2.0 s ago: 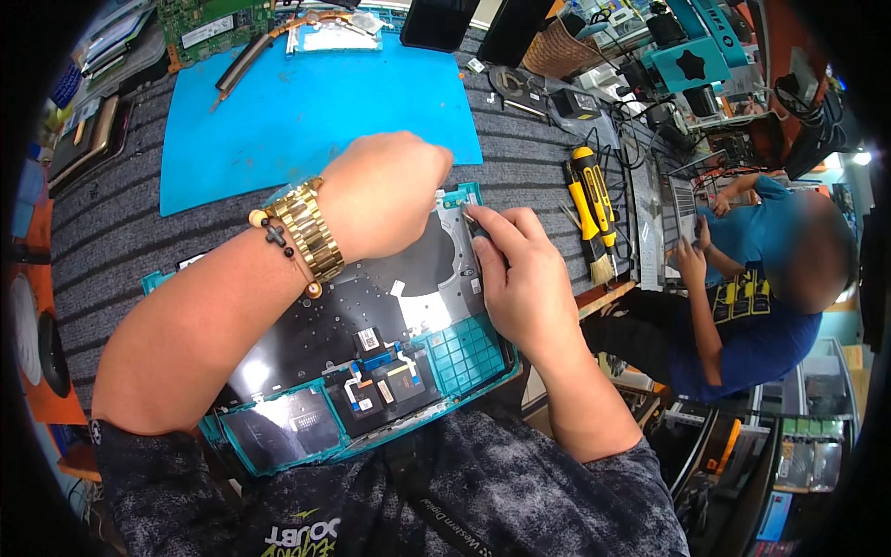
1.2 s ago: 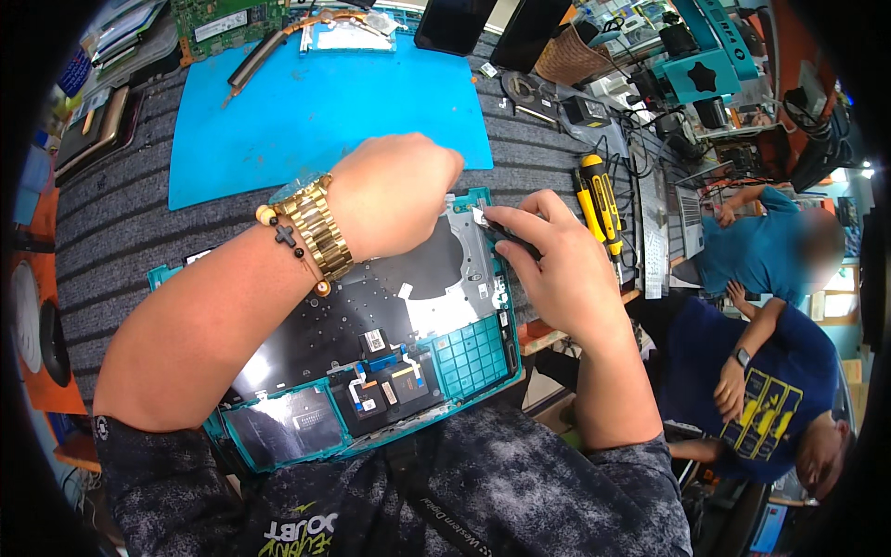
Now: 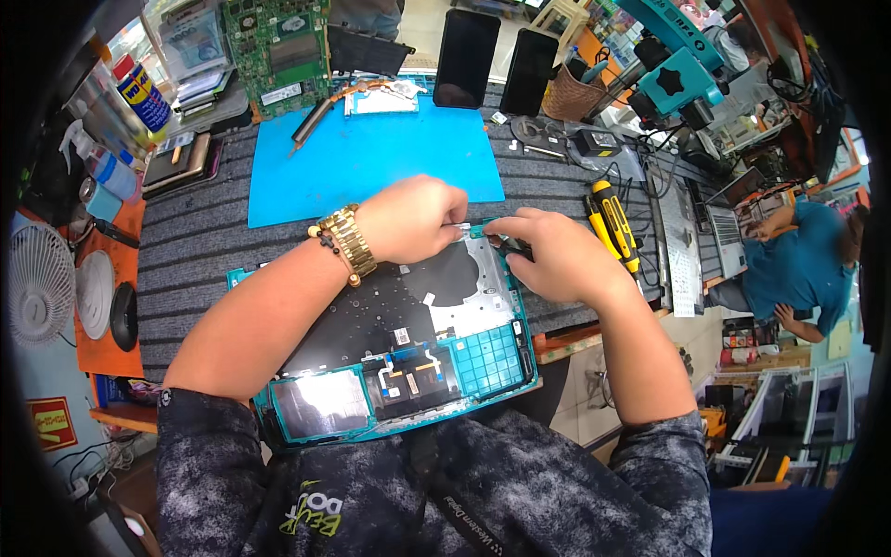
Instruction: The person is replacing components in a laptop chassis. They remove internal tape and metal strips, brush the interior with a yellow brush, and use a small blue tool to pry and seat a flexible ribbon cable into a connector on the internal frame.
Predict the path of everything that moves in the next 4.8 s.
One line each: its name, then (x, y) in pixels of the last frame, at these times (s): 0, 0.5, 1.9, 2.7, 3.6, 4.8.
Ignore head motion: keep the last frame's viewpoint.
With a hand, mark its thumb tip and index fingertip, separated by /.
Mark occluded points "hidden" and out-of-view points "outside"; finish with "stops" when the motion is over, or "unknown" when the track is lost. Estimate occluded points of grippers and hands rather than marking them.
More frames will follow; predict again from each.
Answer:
black and blue blade tool: (517, 246) (530, 245) (535, 186) (503, 269) stops
left hand: (452, 234)/(451, 225) (440, 242)/(456, 229) (412, 242)/(429, 231) (423, 240)/(439, 232) (424, 244)/(444, 232) (429, 242)/(448, 229)
right hand: (516, 257)/(493, 230) (523, 258)/(495, 235) (494, 169)/(496, 159) (492, 271)/(484, 247) stops

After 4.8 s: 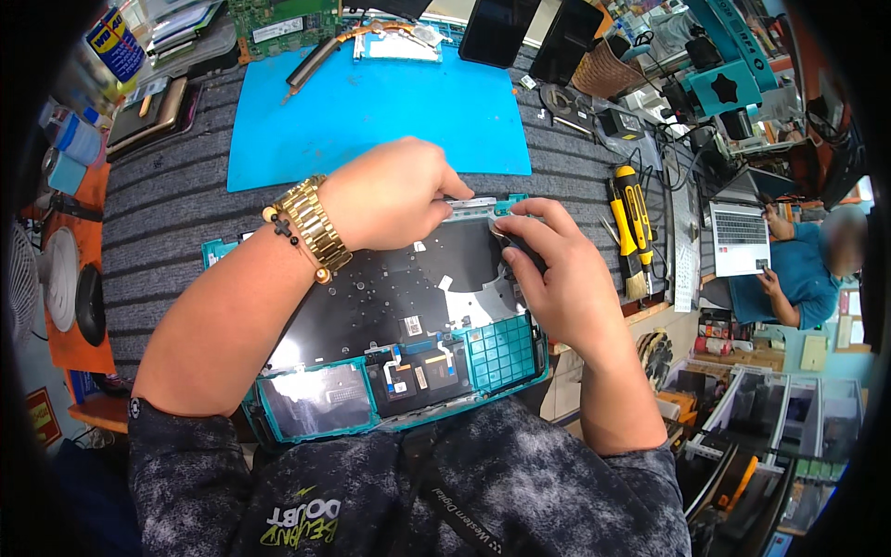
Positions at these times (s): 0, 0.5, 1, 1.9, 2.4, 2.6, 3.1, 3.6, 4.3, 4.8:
black and blue blade tool: (525, 253) (525, 255) (519, 253) (509, 249) (533, 236) (531, 244) (569, 253) (650, 246) (536, 241) (504, 251)
left hand: (441, 213)/(462, 199) (442, 211)/(461, 199) (441, 213)/(461, 200) (438, 208)/(458, 197) (442, 211)/(462, 199) (443, 211)/(461, 197) (433, 207)/(447, 193) (432, 210)/(437, 195) (423, 207)/(427, 196) (423, 205)/(424, 197)
right hand: (512, 251)/(501, 227) (508, 260)/(501, 226) (500, 253)/(493, 226) (493, 243)/(490, 224) (506, 234)/(498, 214) (510, 247)/(503, 222) (571, 208)/(544, 190) (715, 229)/(681, 229) (518, 248)/(510, 213) (495, 255)/(479, 228)

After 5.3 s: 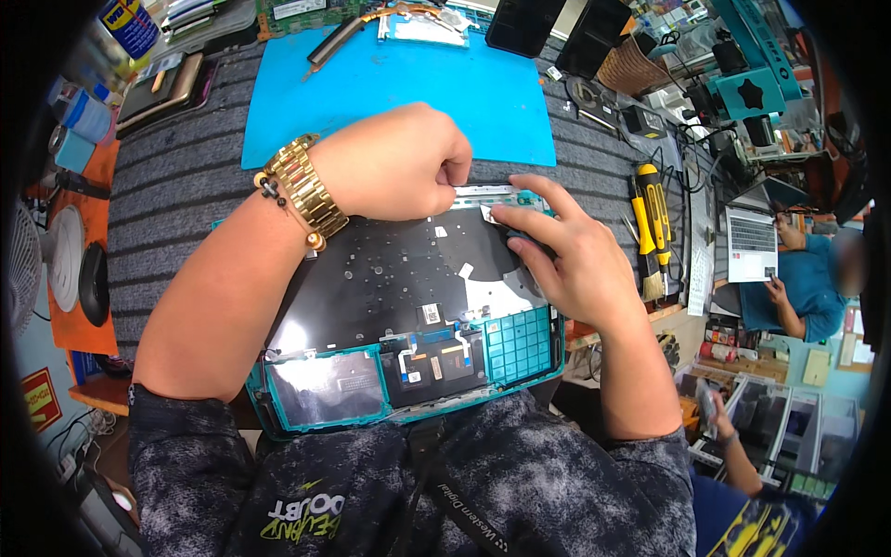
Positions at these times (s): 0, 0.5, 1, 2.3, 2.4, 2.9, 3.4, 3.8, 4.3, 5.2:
black and blue blade tool: (528, 244) (521, 241) (521, 244) (485, 241) (488, 244) (510, 235) (487, 240) (485, 241) (495, 242) (486, 259)
black insulating sheet: (398, 273) (398, 273) (398, 273) (398, 273) (398, 273) (390, 270) (389, 271) (388, 272) (388, 271) (385, 288)
left hand: (440, 191)/(442, 185) (443, 194)/(445, 185) (435, 190)/(442, 181) (413, 199)/(410, 186) (416, 204)/(411, 190) (419, 202)/(414, 185) (386, 203)/(408, 181) (388, 202)/(408, 180) (389, 202)/(407, 182) (394, 247)/(405, 183)
right hand: (514, 244)/(500, 217) (510, 244)/(498, 217) (511, 249)/(491, 219) (477, 247)/(462, 218) (478, 247)/(463, 220) (500, 239)/(478, 212) (477, 246)/(461, 216) (476, 252)/(456, 217) (489, 251)/(470, 220) (478, 267)/(452, 238)

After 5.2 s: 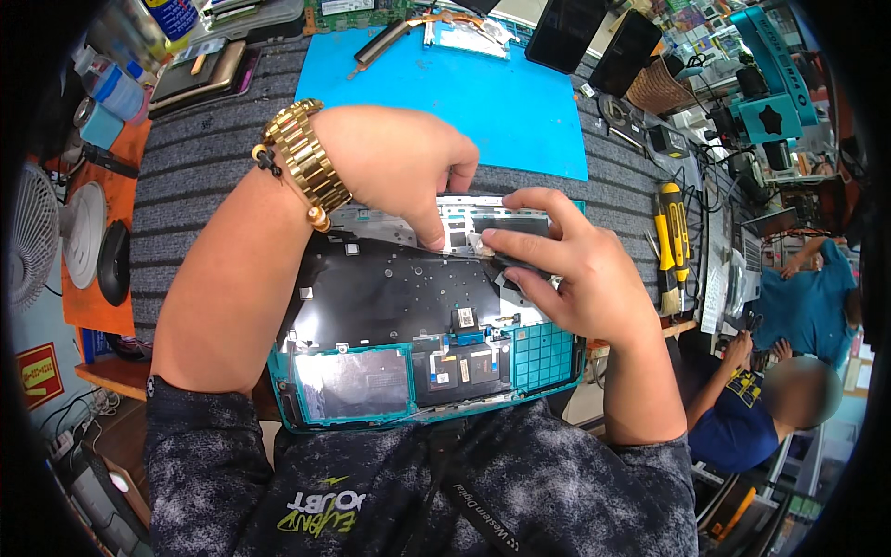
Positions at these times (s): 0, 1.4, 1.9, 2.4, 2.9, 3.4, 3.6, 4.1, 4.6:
black and blue blade tool: (521, 266) (490, 248) (488, 238) (501, 248) (470, 253) (466, 250) (463, 250) (453, 259) (450, 259)
teal laptop chassis: (440, 305) (426, 306) (424, 305) (423, 314) stops
black insulating sheet: (422, 288) (422, 294) (422, 292) (428, 301) (427, 304) stops
left hand: (432, 249)/(445, 188) (417, 246)/(409, 191) (419, 244)/(409, 192) (430, 255)/(415, 194) (426, 260)/(405, 195) (423, 262)/(403, 197) (422, 262)/(402, 197) (419, 262)/(400, 196) (418, 256)/(399, 192)
right hand: (512, 273)/(490, 243) (484, 251)/(471, 227) (483, 243)/(471, 216) (491, 251)/(471, 227) (461, 255)/(445, 232) (460, 255)/(447, 230) (456, 257)/(445, 231) (453, 257)/(442, 232) (448, 251)/(440, 229)

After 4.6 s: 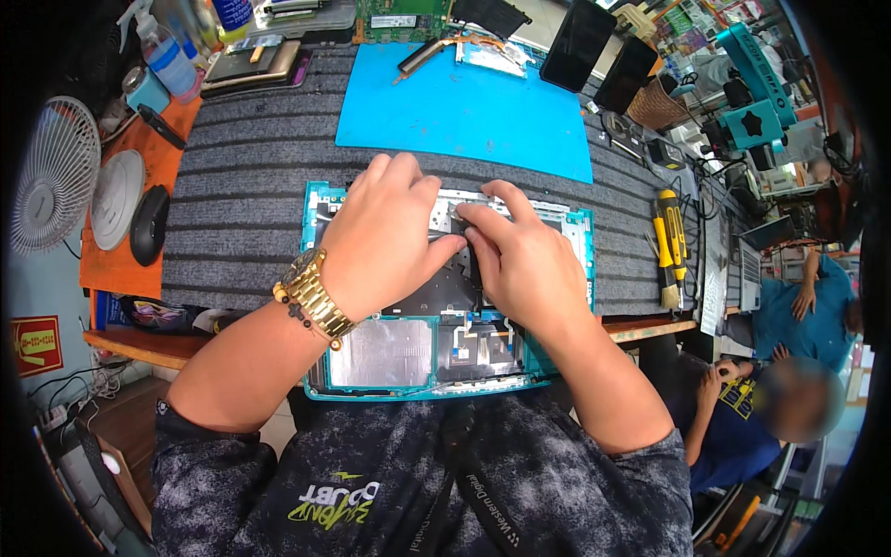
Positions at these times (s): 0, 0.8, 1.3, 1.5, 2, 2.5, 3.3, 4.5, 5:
black and blue blade tool: (473, 245) (518, 246) (538, 243) (547, 251) (515, 251) (522, 246) (602, 201) (596, 142) (559, 205)
teal laptop chassis: (448, 290) (479, 302) stops
black insulating sheet: (445, 288) (482, 292) (483, 289) (484, 291) (481, 292) (482, 293) (483, 289) stops
left hand: (445, 241)/(431, 184) (473, 253)/(454, 232) (463, 252)/(451, 236) (463, 254)/(450, 236) (463, 257)/(451, 236) (464, 255)/(450, 237) (462, 257)/(447, 238) (464, 254)/(448, 240) (459, 241)/(444, 247)
right hand: (472, 237)/(465, 218) (514, 249)/(503, 228) (527, 245)/(513, 223) (537, 256)/(520, 232) (511, 256)/(500, 231) (516, 251)/(503, 226) (572, 203)/(582, 195) (570, 142)/(582, 145) (536, 207)/(538, 185)

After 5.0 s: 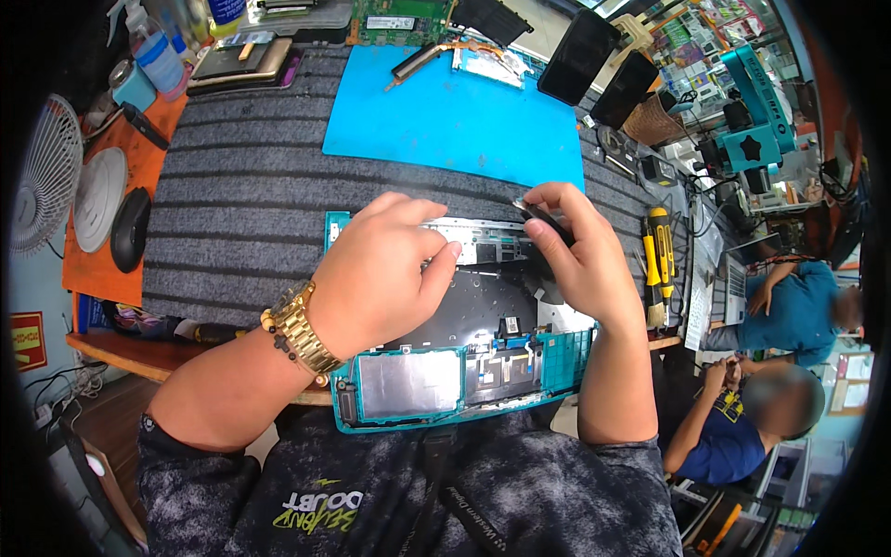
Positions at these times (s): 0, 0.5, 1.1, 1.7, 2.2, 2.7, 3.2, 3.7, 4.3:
black and blue blade tool: (551, 224) (532, 244) (513, 253) (498, 268) (490, 266) (482, 266) (485, 254) (501, 264) (461, 260)
black insulating sheet: (466, 305) (465, 307) (463, 308) (460, 311) (459, 311) (456, 314) (458, 308) (459, 309) (443, 317)
left hand: (447, 258)/(432, 264) (435, 274)/(435, 248) (428, 271)/(428, 211) (431, 269)/(428, 212) (431, 269)/(429, 211) (430, 270)/(427, 212) (430, 262)/(427, 208) (431, 267)/(425, 208) (427, 269)/(398, 215)
right hand: (528, 226)/(531, 202) (503, 254)/(500, 222) (483, 256)/(479, 226) (481, 275)/(474, 248) (478, 273)/(470, 247) (472, 272)/(465, 250) (472, 258)/(465, 238) (484, 264)/(474, 244) (449, 265)/(440, 243)

